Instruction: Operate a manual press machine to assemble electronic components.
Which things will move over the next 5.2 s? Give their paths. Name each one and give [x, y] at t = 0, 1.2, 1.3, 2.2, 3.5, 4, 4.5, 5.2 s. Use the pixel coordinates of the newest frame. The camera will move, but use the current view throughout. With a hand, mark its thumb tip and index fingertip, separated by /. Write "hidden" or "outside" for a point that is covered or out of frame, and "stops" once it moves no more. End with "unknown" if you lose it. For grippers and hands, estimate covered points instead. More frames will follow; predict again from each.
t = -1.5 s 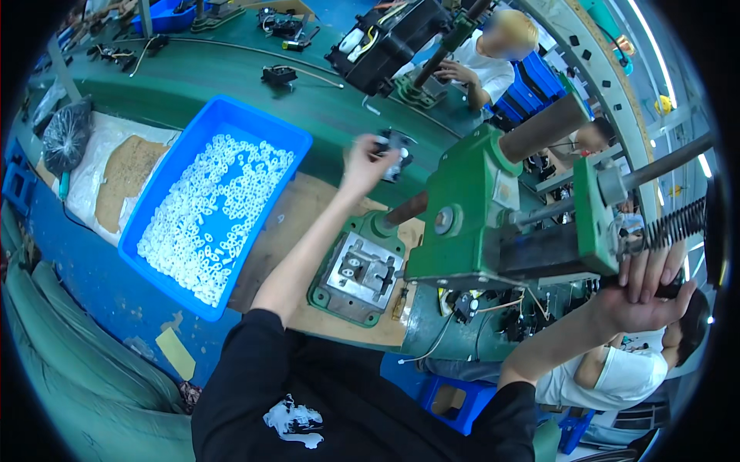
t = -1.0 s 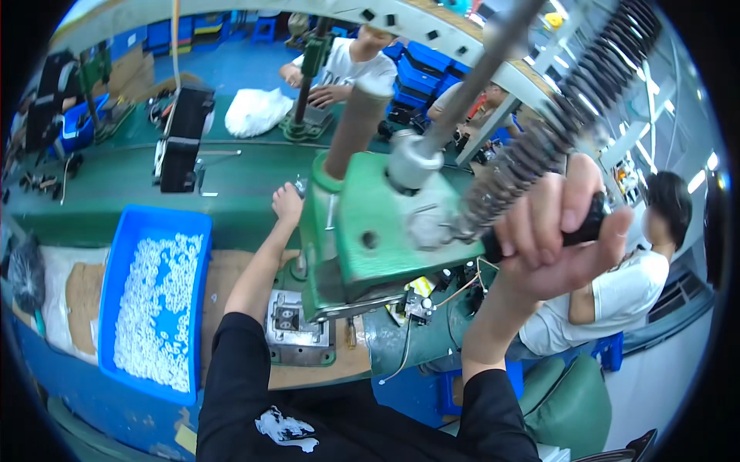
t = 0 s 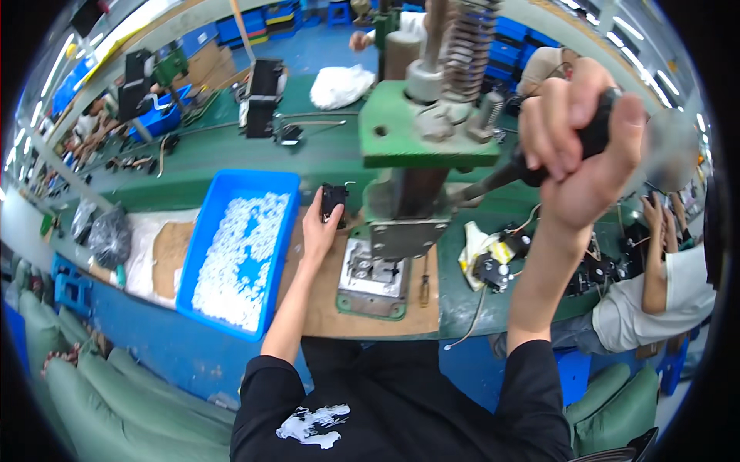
press lever with black grip: [572, 136] [573, 143] [571, 141] [557, 161] [568, 250] [482, 357] [475, 346] [551, 91]
black component with wire lead: [333, 201] [398, 271] [398, 271] [398, 271] [372, 275] [360, 268] [364, 269] hidden
small white plastic cam: hidden hidden [247, 312] [384, 266] [381, 265] [381, 265] [381, 265] hidden
left hand: [341, 208]/[322, 190] [252, 326]/[251, 319] [245, 314]/[245, 310] [378, 273]/[381, 266] [383, 276]/[375, 246] [388, 282]/[377, 243] [381, 287]/[373, 248] [302, 207]/[301, 185]
right hand: [644, 101]/[579, 119] [630, 80]/[578, 126] [633, 73]/[581, 117] [661, 110]/[577, 121] [647, 248]/[587, 266] [441, 378]/[478, 372] [429, 369]/[471, 369] [527, 69]/[523, 96]

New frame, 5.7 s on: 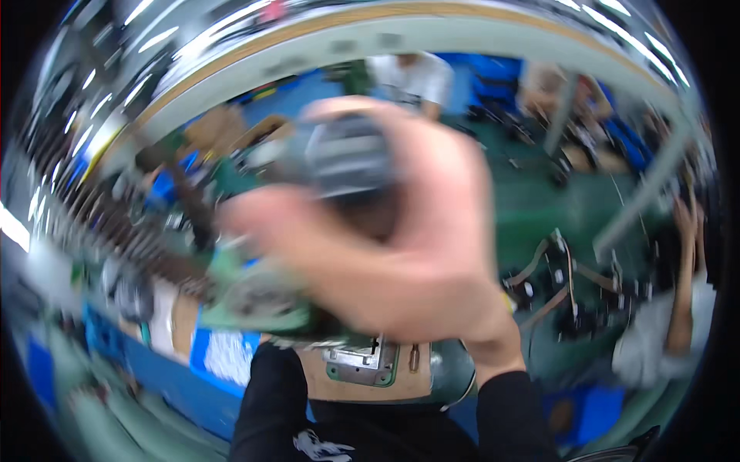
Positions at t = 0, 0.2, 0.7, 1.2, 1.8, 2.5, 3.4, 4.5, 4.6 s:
press lever with black grip: [347, 179] [384, 219] [523, 270] [624, 267] [456, 336] [426, 316] [423, 303] [471, 297] [494, 289]
left hand: [344, 252]/[341, 234] [338, 249]/[333, 230] [295, 258]/[286, 246] [287, 260]/[279, 245] [293, 259]/[286, 240] [283, 260]/[273, 245] [284, 259]/[275, 244] [284, 265]/[281, 244] [280, 246]/[278, 228]
right hand: [269, 217]/[308, 206] [326, 166]/[378, 187] [602, 248]/[565, 250] [698, 236]/[625, 211] [467, 319]/[479, 313] [297, 295]/[347, 278] [289, 284]/[356, 279] [490, 223]/[483, 257] [528, 222]/[507, 249]

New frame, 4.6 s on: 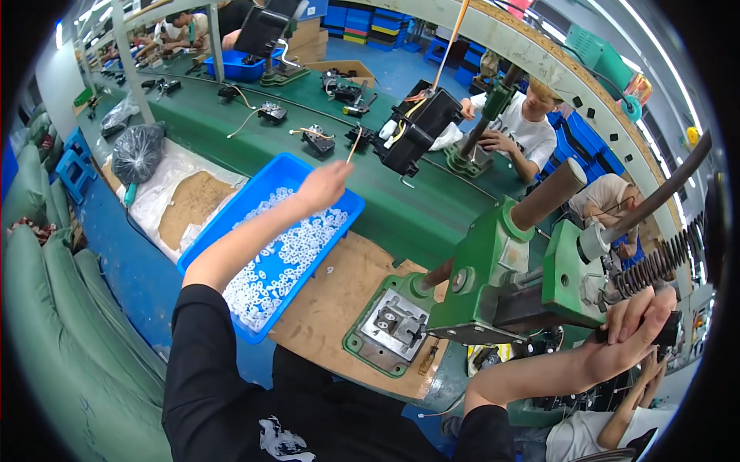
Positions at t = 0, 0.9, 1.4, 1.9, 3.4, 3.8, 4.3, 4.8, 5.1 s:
press lever with black grip: [638, 327] [650, 279] [635, 324] [638, 328] hidden [623, 338] [621, 333] [622, 329] [623, 335]
black component with wire lead: [361, 137] [361, 137] [405, 224] [417, 235] [421, 341] stops
small white plastic cam: hidden hidden hidden hidden [245, 268] [411, 313] [416, 328] stops
left hand: [342, 187]/[352, 169] [391, 143]/[391, 134] [414, 210]/[401, 200] [400, 243]/[414, 218] [250, 278]/[250, 267] [392, 322]/[404, 308] [404, 328]/[407, 321] [404, 329]/[414, 324] [401, 325]/[413, 324]
right hand: [671, 306]/[648, 312] [661, 253]/[651, 239] [665, 289]/[648, 293] [666, 287]/[642, 311] unknown

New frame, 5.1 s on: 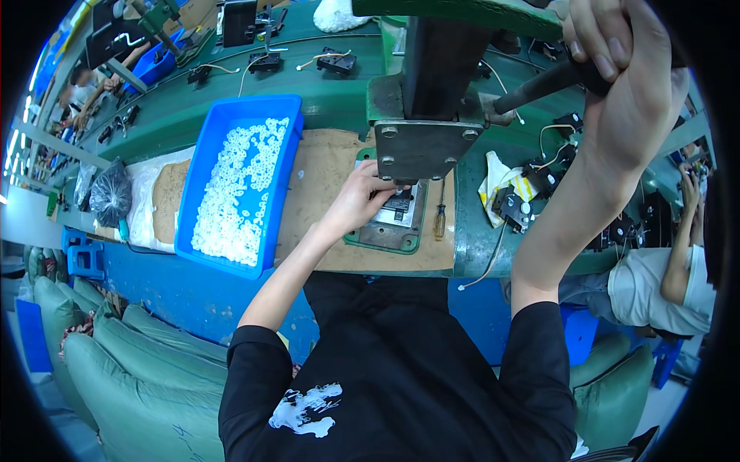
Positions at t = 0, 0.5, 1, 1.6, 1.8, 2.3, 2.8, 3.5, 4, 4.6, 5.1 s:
press lever with black grip: [624, 60] [637, 50] [488, 305] [572, 308] hidden [654, 41] [654, 41] hidden hidden [629, 40] [630, 66]
black component with wire lead: [395, 198] [387, 202] [359, 195] [381, 193] [401, 199] [418, 277] [481, 96] hidden hidden hidden hidden
black component with wire lead: [265, 62] [265, 62] [265, 62] [265, 62] [265, 62] [265, 62] [265, 62] hidden hidden [348, 165] [365, 223]
left hand: [391, 194]/[403, 188] [391, 197]/[389, 152] [400, 201]/[399, 155] [403, 211]/[396, 168] [386, 215]/[381, 171] [389, 280]/[375, 226] [407, 289]/[401, 239] [361, 75]/[331, 53] [355, 55]/[340, 43] [336, 167]/[367, 115] [368, 201]/[359, 189]

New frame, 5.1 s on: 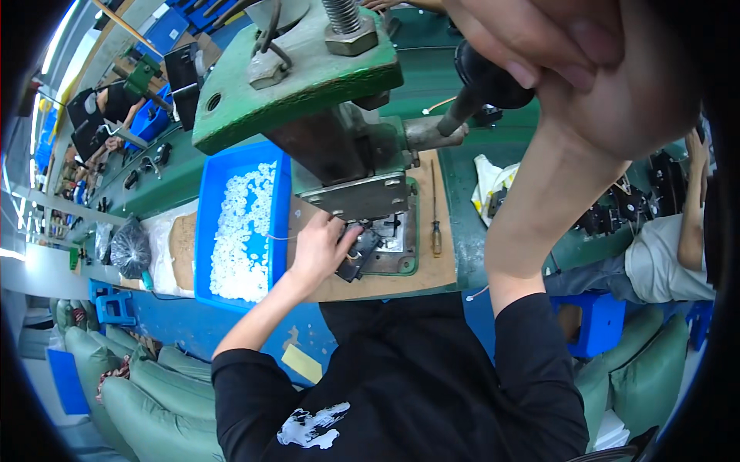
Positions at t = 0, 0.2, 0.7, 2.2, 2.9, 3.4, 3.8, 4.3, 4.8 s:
press lever with black grip: [543, 46] [531, 40] [524, 44] [539, 45] [505, 33] [505, 28] outside outside [553, 41]
black component with wire lead: [358, 253] [365, 256] [357, 270] [377, 230] [372, 228] [369, 229] [366, 229] stops
left hand: [358, 232]/[349, 221] [376, 265]/[356, 226] [381, 269]/[346, 253] [359, 246]/[368, 212] [382, 244]/[384, 203] [381, 245]/[381, 208] [386, 240]/[388, 205] [259, 291]/[252, 280] [249, 263]/[249, 261]

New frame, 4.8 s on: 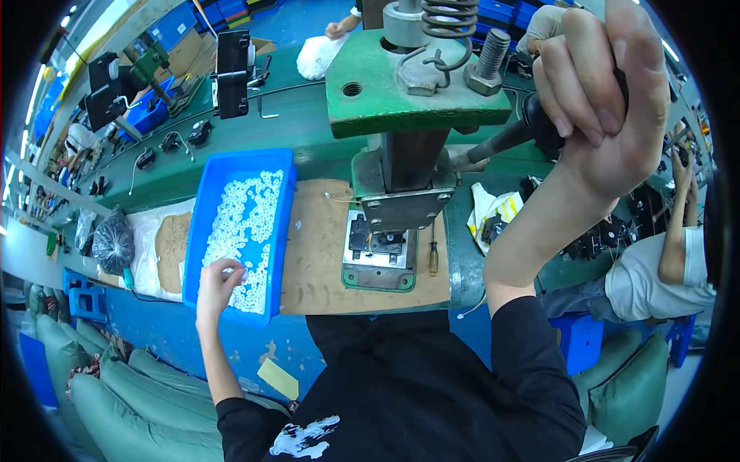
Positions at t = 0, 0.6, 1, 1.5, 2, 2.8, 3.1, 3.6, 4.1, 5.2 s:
press lever with black grip: [584, 106] [590, 106] [576, 102] [592, 97] [491, 340] [535, 327] [576, 45] [602, 92] [625, 117] [635, 125]
black component with wire lead: [376, 237] [376, 237] [376, 237] [377, 244] [359, 251] [343, 252] [351, 254] [293, 161] [381, 129] [349, 129]
black component with wire lead: [199, 133] [199, 133] [199, 133] [199, 133] [199, 133] [199, 133] [199, 133] [199, 133] [199, 133] [258, 113]
small white plastic cam: [244, 273] [249, 243] [390, 234] [392, 227] [393, 229] [395, 232] [392, 231] [401, 167] [406, 127] hidden
left hand: [242, 273]/[242, 270] [251, 249]/[249, 243] [382, 241]/[386, 231] [391, 234]/[390, 221] [380, 239]/[392, 216] [383, 232]/[389, 219] [388, 246]/[383, 215] [322, 157]/[309, 146] [397, 138]/[396, 115] [284, 133]/[268, 102]
right hand: [686, 108]/[665, 109] [641, 50]/[581, 13] [635, 37]/[601, 45] unknown

